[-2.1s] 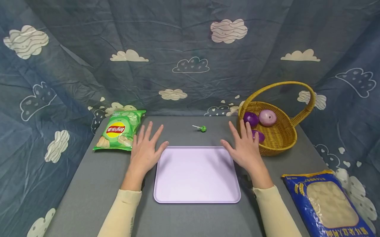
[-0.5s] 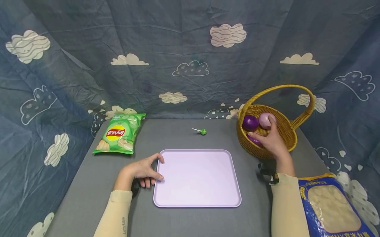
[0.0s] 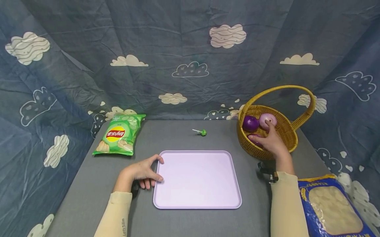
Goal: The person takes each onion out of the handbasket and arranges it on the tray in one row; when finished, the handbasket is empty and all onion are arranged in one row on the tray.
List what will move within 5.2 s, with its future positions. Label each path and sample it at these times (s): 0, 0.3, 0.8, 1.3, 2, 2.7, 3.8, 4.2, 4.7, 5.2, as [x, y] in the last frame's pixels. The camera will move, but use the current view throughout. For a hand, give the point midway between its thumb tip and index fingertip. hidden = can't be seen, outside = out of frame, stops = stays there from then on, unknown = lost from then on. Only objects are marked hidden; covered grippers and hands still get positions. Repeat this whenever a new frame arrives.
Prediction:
purple onion: [255, 140] [255, 140] [255, 140] [255, 138] [257, 136] [260, 134] [234, 127] [199, 136] [180, 149] [176, 155]
right hand: [263, 128] [262, 130] [260, 134] [260, 135] [261, 135] [265, 129] [239, 127] [205, 136] [184, 148] [180, 153]

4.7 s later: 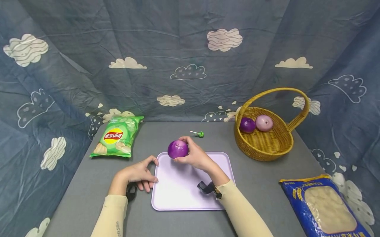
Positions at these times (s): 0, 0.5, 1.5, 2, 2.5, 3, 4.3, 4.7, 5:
purple onion: [178, 150] [174, 157] [170, 158] stops
right hand: [183, 149] [178, 155] [176, 155] [176, 155] [177, 156] [176, 156] [234, 121] [263, 114] [265, 115]

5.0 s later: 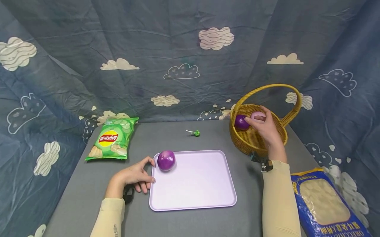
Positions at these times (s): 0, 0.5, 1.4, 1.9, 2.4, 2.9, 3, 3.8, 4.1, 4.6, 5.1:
right hand: [259, 112] [257, 115] [249, 120] [248, 120] [248, 121] [246, 121] [246, 122] [247, 123] [247, 122] stops

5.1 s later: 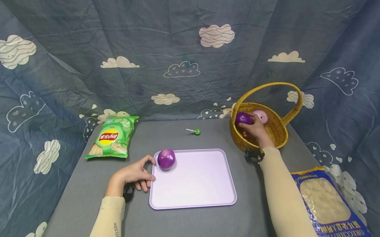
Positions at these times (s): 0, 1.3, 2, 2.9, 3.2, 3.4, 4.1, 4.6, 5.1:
dark purple onion: [245, 120] [245, 121] [205, 137] [188, 153] [187, 155] stops
right hand: [249, 119] [251, 120] [213, 137] [194, 152] [193, 153] [193, 154] [194, 154] [197, 151] [213, 138]

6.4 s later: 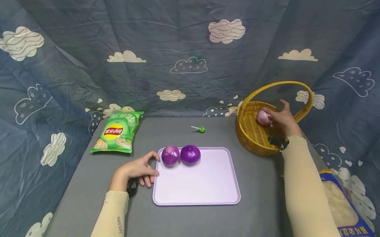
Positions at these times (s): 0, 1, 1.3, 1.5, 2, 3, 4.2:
right hand: [277, 104] [270, 114] [270, 114] [270, 115] stops

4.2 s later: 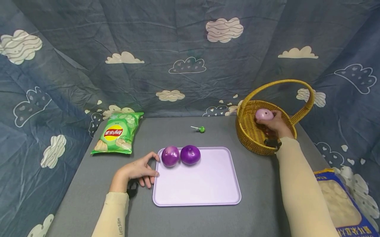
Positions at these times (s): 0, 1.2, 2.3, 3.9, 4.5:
pale pink onion: [264, 116] [270, 106] [249, 130] [216, 153] [215, 154]
right hand: [269, 116] [274, 106] [254, 131] [223, 154] [220, 154]

